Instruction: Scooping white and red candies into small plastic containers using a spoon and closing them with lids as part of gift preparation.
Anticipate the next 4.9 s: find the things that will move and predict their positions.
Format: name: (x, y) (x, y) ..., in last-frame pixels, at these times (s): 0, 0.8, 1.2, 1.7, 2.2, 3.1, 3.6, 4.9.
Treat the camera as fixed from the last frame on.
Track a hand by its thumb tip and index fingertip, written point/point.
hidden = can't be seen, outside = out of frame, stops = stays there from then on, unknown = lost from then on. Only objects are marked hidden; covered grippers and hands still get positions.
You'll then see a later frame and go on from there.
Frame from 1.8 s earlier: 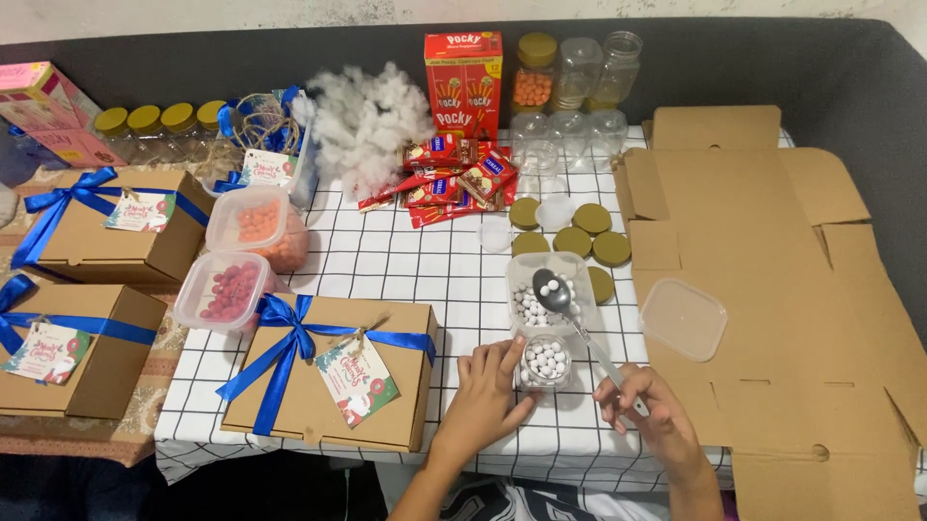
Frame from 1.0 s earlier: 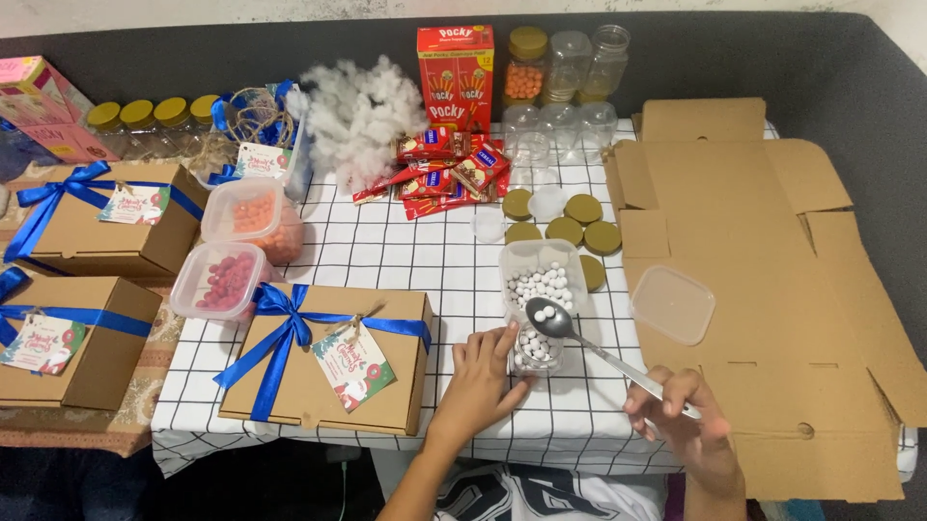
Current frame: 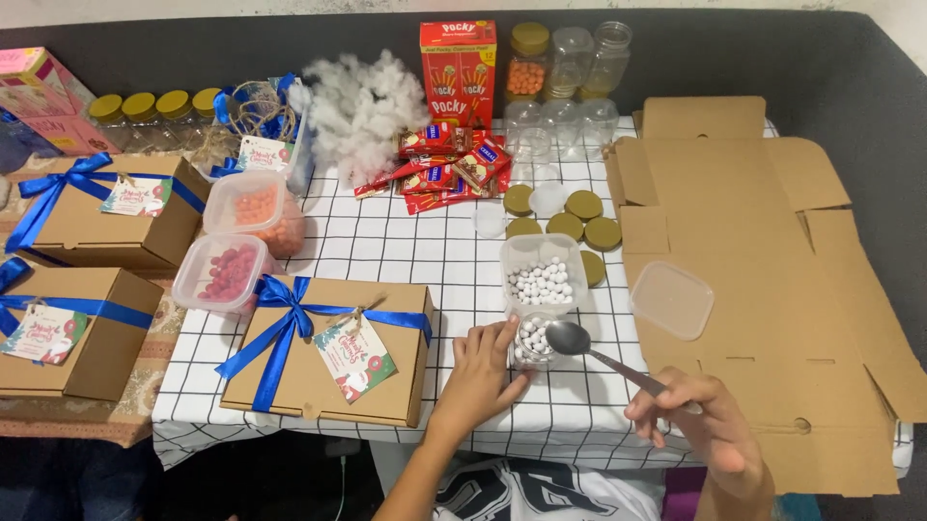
metal spoon: (614, 365) (629, 372) (727, 258) (696, 251) stops
round translucent inner jar seal: (547, 200) (547, 200) (547, 200) (547, 200) (529, 195) (553, 200) (546, 341) (542, 351)
left hand: (528, 373)/(515, 319) (530, 373)/(516, 319) (528, 375)/(518, 318) (528, 372)/(513, 317) (526, 370)/(514, 315) (528, 373)/(514, 317) (534, 388)/(520, 330) (528, 430)/(529, 379)
right hand: (739, 459)/(665, 404) (793, 480)/(697, 411) (789, 286)/(759, 307) (665, 234)/(667, 229) (538, 205)/(532, 189) (561, 205)/(574, 201) (570, 354)/(561, 342) (569, 363)/(529, 329)

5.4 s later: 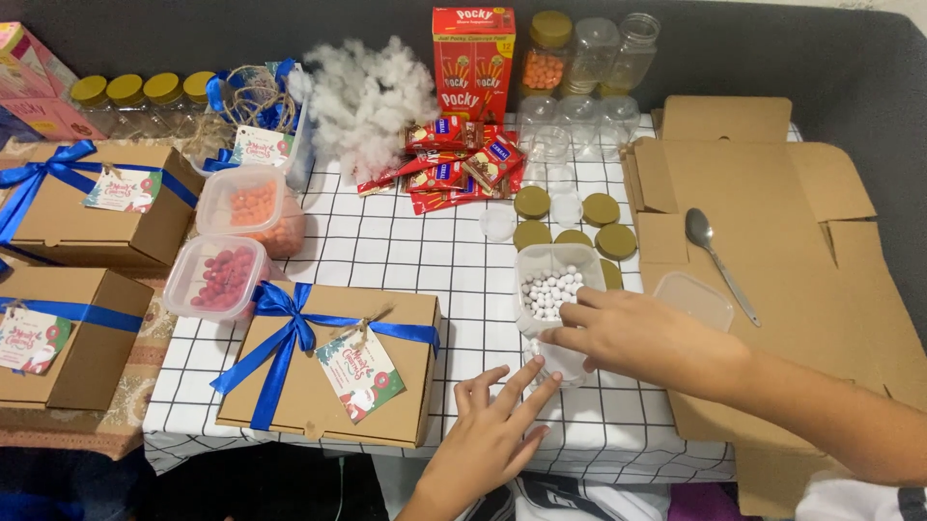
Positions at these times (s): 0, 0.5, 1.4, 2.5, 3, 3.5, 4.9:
gold jar lid: (608, 275) (608, 275) (608, 275) (608, 275) (608, 275) (608, 275) (600, 373)
left hand: (547, 428)/(556, 378) (536, 411)/(559, 371) (559, 370)/(548, 358) (557, 377)/(539, 380) (542, 381)/(547, 335) (525, 377)/(549, 338) (565, 404)/(566, 341)
right hand: (593, 365)/(549, 333) (586, 359)/(565, 338) (564, 348)/(558, 340) (575, 348)/(566, 343) (647, 316)/(610, 262) (692, 304)/(679, 282) (617, 405)/(592, 357)

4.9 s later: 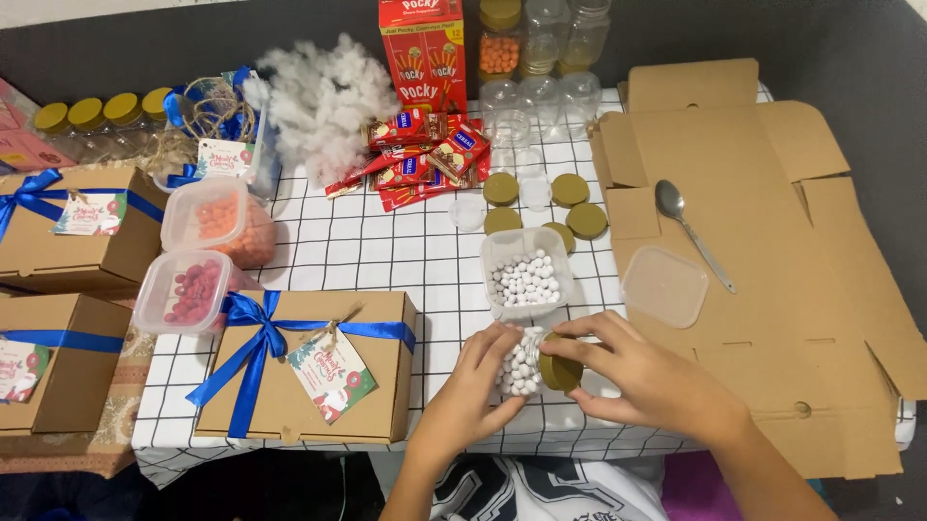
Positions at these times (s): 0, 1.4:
right hand: (573, 393)/(543, 348) (557, 409)/(545, 349)

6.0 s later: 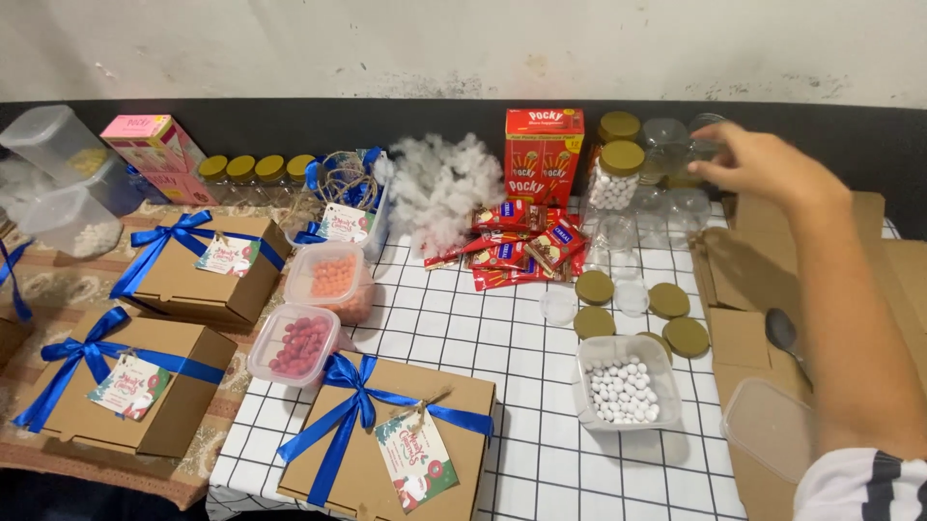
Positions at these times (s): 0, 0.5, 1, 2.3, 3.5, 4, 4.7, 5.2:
empty clear jar: (704, 146) (709, 147) (713, 288) (638, 472) stops
square translucent tub lid: (769, 428) (769, 428) (769, 428) (775, 436) (701, 399) (626, 383) (617, 384) (619, 385)
right hand: (691, 168)/(698, 138) (727, 160)/(722, 155) (736, 343)/(727, 334) (740, 457)/(730, 361) (700, 362)/(667, 336) (610, 343)/(597, 328) (608, 331)/(630, 336) (610, 339)/(630, 345)

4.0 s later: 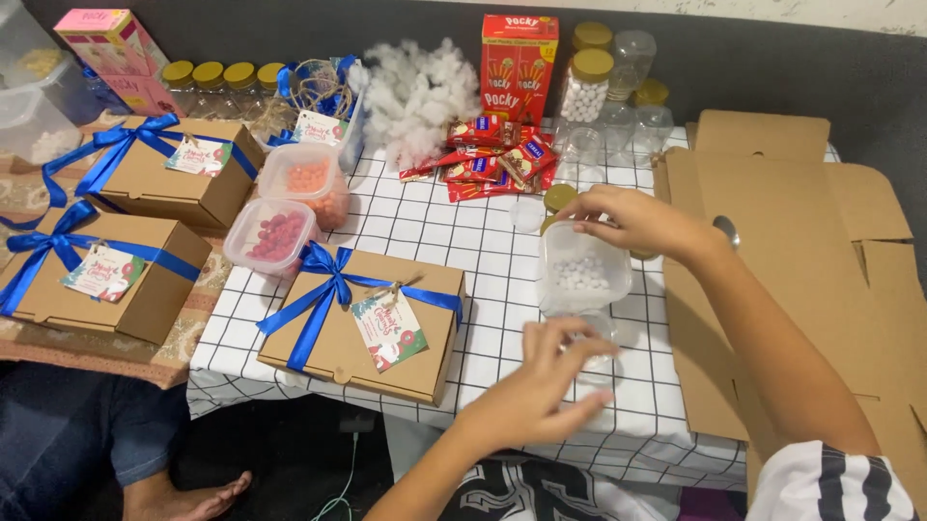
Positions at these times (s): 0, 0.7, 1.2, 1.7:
left hand: (604, 409)/(618, 359) (551, 335)/(567, 293) (543, 337)/(568, 294) (537, 337)/(561, 296)
right hand: (573, 228)/(562, 217) (572, 221)/(592, 232) (574, 230)/(592, 241) (511, 230)/(526, 236)

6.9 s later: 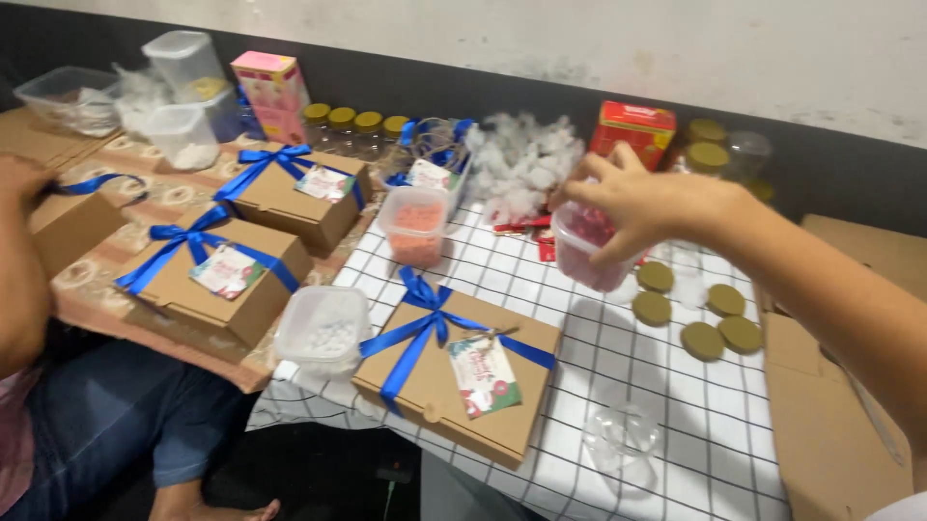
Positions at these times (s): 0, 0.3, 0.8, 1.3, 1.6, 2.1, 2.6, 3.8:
plastic tub of red candies: (591, 246) (646, 325) (672, 355) (671, 353) (660, 352) (657, 346) stops
square translucent tub lid: (589, 229) (648, 310) (676, 344) (672, 343) (658, 343) (656, 341) (654, 342) (847, 454)
right hand: (599, 267)/(558, 212) (637, 343)/(604, 292) (696, 317)/(687, 296) (694, 326)/(684, 306) (661, 313)/(649, 296) (664, 335)/(641, 294) (655, 332)/(639, 296) (849, 417)/(844, 414)

